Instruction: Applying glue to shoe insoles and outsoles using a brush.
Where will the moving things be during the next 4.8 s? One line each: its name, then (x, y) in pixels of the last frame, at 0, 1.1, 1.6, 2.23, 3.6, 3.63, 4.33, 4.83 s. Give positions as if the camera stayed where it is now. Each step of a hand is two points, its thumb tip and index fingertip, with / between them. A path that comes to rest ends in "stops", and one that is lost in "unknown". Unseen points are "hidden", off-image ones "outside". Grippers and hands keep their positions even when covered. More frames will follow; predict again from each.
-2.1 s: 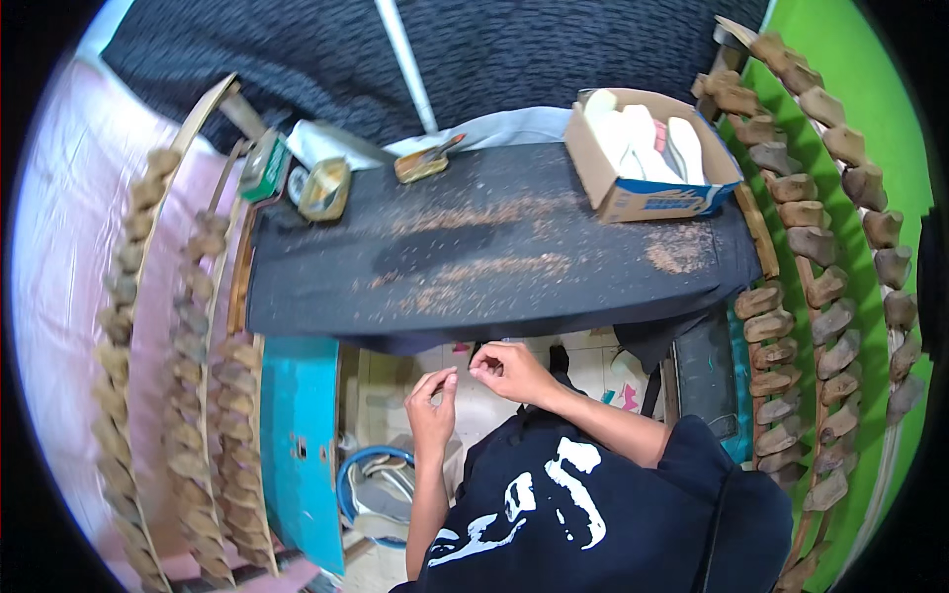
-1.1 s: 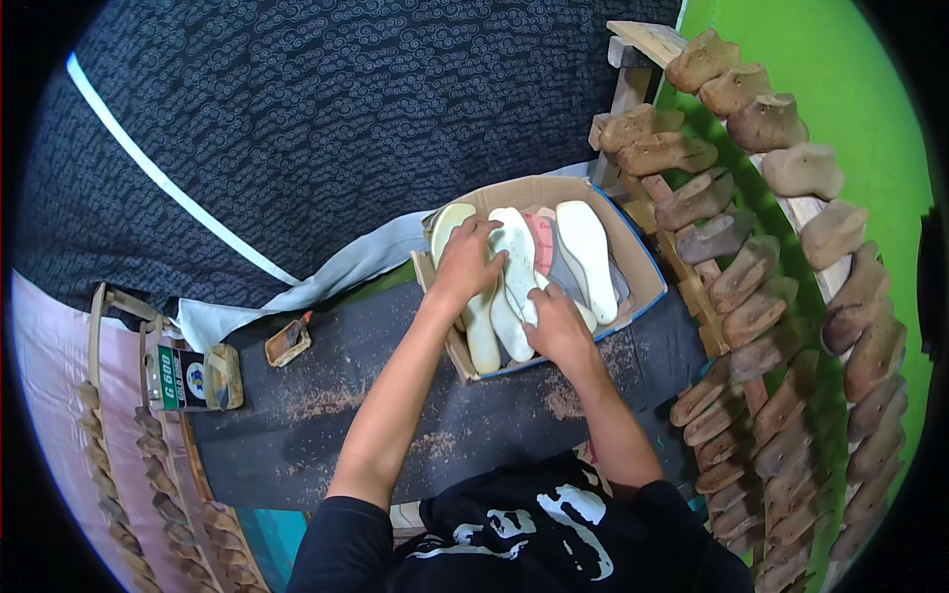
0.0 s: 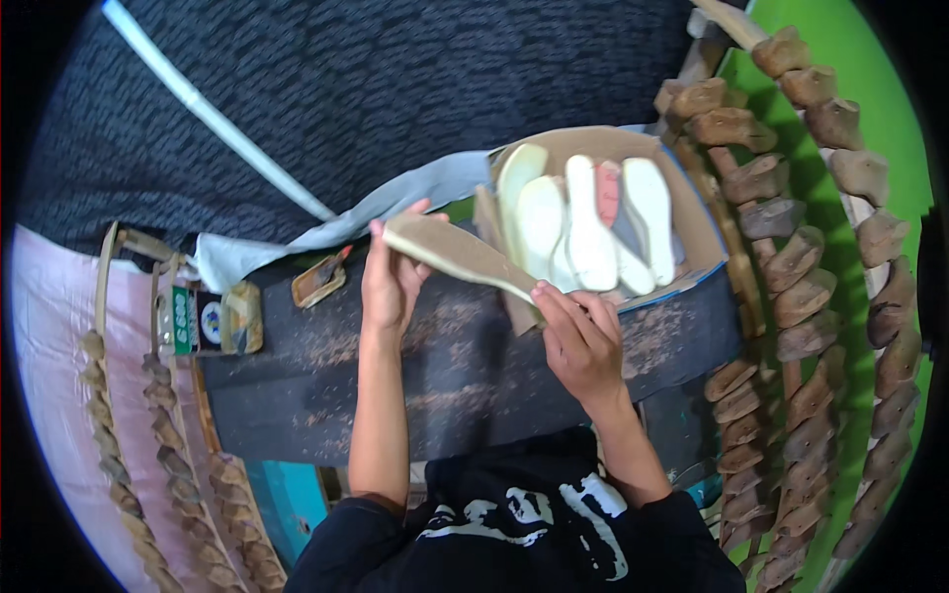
white insole with tan underside: (463, 255) (351, 390) (354, 393) (354, 393) (359, 389) stops
glue brush with red-tipped handle: (332, 267) (332, 267) (342, 263) (296, 275) (301, 376) (300, 380) (303, 394) (301, 401)
left hand: (368, 220)/(424, 203) (337, 395)/(326, 380) (339, 338)/(311, 301) (341, 343)/(319, 306) (351, 412)/(321, 375) (351, 412)/(320, 375) (351, 413)/(320, 374) (352, 416)/(328, 379)
right hand: (552, 317)/(539, 290) (402, 391)/(389, 377) (366, 254)/(379, 246) (318, 269)/(324, 259) (314, 368)/(323, 354) (313, 373)/(321, 358) (314, 387)/(324, 369) (316, 402)/(319, 386)

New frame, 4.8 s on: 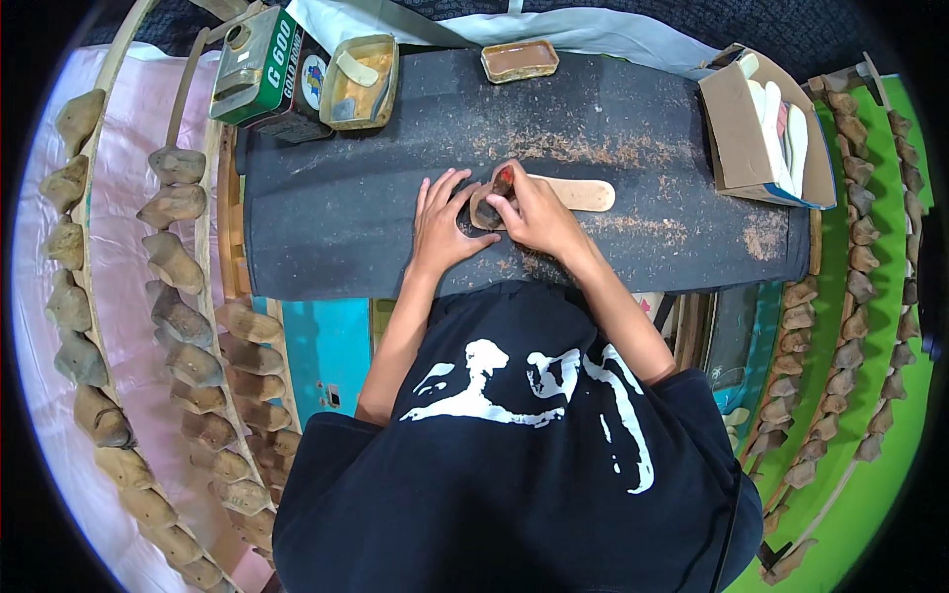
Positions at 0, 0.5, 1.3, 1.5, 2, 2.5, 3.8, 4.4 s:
glue brush with red-tipped handle: (497, 193) (513, 188) (601, 186) (587, 178) (552, 169) (589, 132) (545, 149) (563, 166)
right hand: (488, 204)/(495, 183) (509, 196)/(515, 177) (595, 183)/(602, 176) (577, 180)/(585, 172) (539, 168)/(549, 159) (579, 125)/(592, 119) (544, 147)/(555, 138) (561, 165)/(571, 160)

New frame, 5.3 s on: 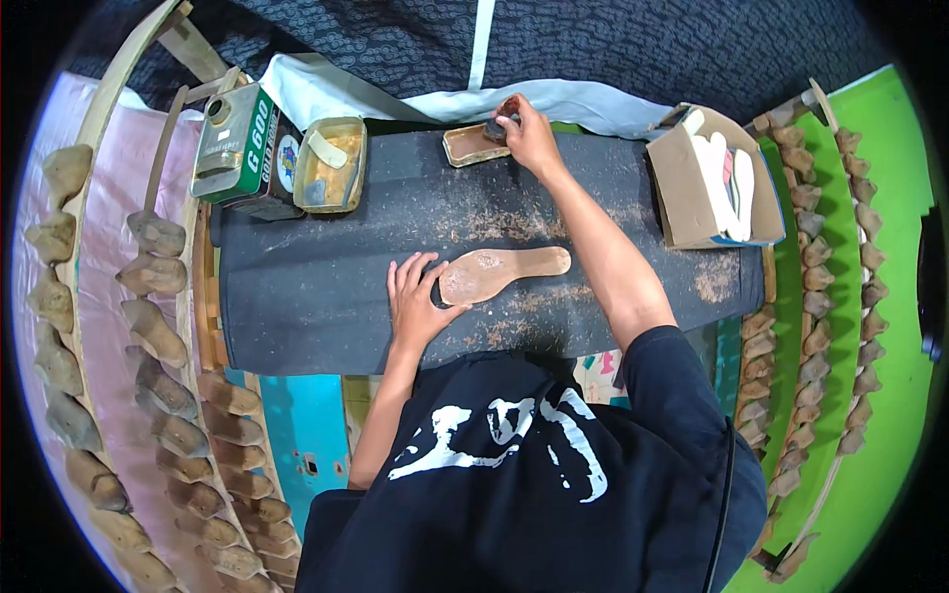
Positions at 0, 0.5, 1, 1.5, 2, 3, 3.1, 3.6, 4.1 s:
glue brush with red-tipped handle: (504, 123) (585, 165) (580, 254) (551, 245) (494, 219) (435, 287) (455, 275) (562, 242) (597, 239)
right hand: (500, 116)/(502, 111) (582, 156)/(587, 152) (576, 252)/(582, 248) (542, 240)/(550, 235) (481, 219)/(493, 208) (436, 300)/(433, 283) (459, 279)/(461, 264) (571, 238)/(579, 231) (596, 231)/(606, 225)

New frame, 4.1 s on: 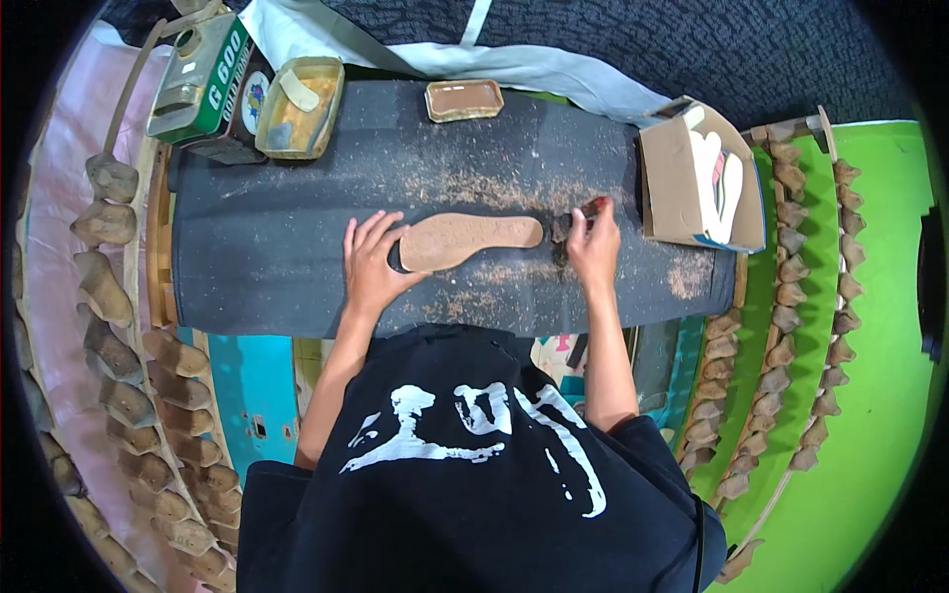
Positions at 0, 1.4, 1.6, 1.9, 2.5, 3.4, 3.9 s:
white insole with tan underside: (470, 236) (471, 235) (470, 231) (483, 230) (467, 263) (449, 456) (392, 498)
glue brush with red-tipped handle: (578, 218) (501, 109) stops
left hand: (422, 272)/(408, 231) (424, 268)/(405, 224) (423, 266)/(403, 222) (430, 261)/(408, 222) (395, 285)/(382, 273) (438, 492)/(413, 488) (377, 510)/(361, 506)
right hand: (578, 210)/(588, 205) (544, 241)/(549, 227) (533, 256)/(540, 233) (552, 260)/(564, 242) (550, 274)/(556, 257) (495, 416)/(476, 400) (438, 494)/(427, 483)

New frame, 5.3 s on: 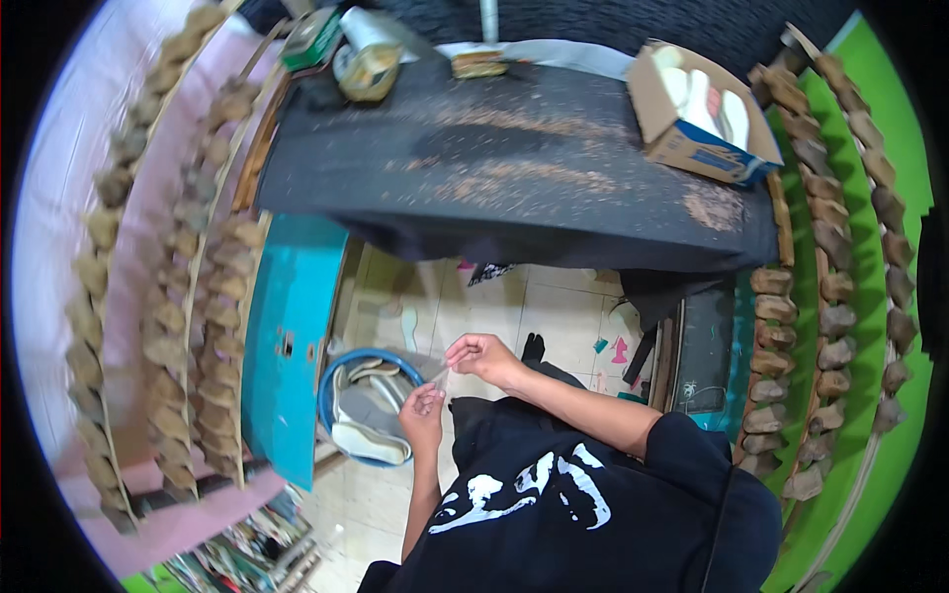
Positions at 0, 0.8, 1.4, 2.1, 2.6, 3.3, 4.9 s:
white insole with tan underside: (675, 89) (675, 89) (675, 89) (671, 107) (667, 69) (483, 138) (476, 147)
left hand: (439, 393)/(429, 384) (580, 209)/(574, 188) (680, 100)/(689, 78) (667, 88)/(674, 76) (640, 40)/(631, 33) (420, 150)/(420, 143) (472, 93)/(459, 68)
right hand: (452, 370)/(446, 358) (647, 217)/(646, 213) (706, 138)/(706, 131) (653, 145)/(651, 135) (682, 110)/(688, 106) (533, 163)/(535, 152) (488, 59)/(493, 55)

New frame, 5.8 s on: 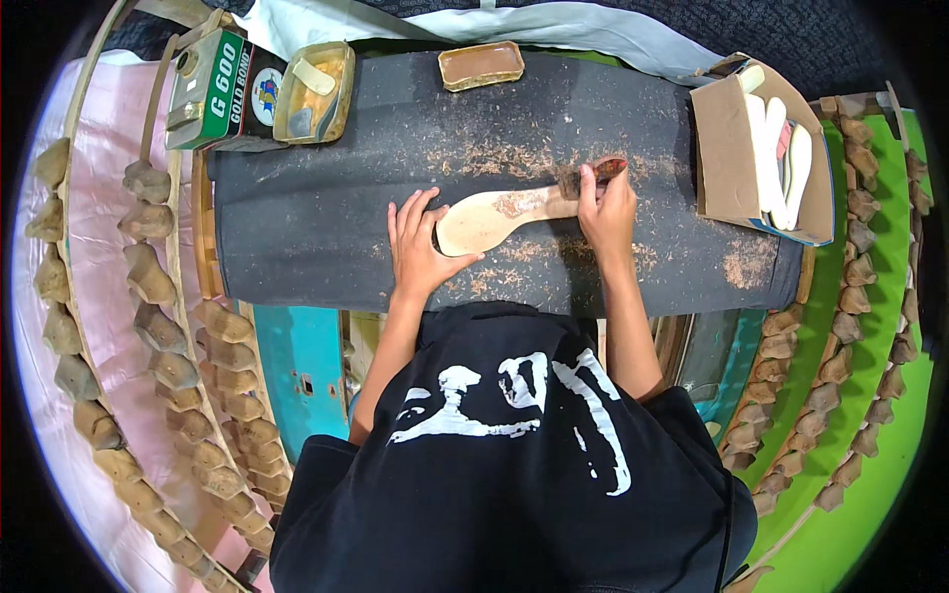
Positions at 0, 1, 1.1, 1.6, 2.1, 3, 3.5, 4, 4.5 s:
glue brush with red-tipped handle: (592, 175) (512, 219) (507, 218) (530, 207) (541, 42) (573, 99) (585, 183) (596, 175) (592, 175)
right hand: (579, 168)/(589, 170) (498, 230)/(504, 210) (500, 225)/(505, 208) (524, 203)/(530, 193) (533, 49)/(537, 37) (553, 96)/(565, 90) (569, 179)/(579, 175) (575, 173)/(584, 170) (579, 172)/(590, 169)

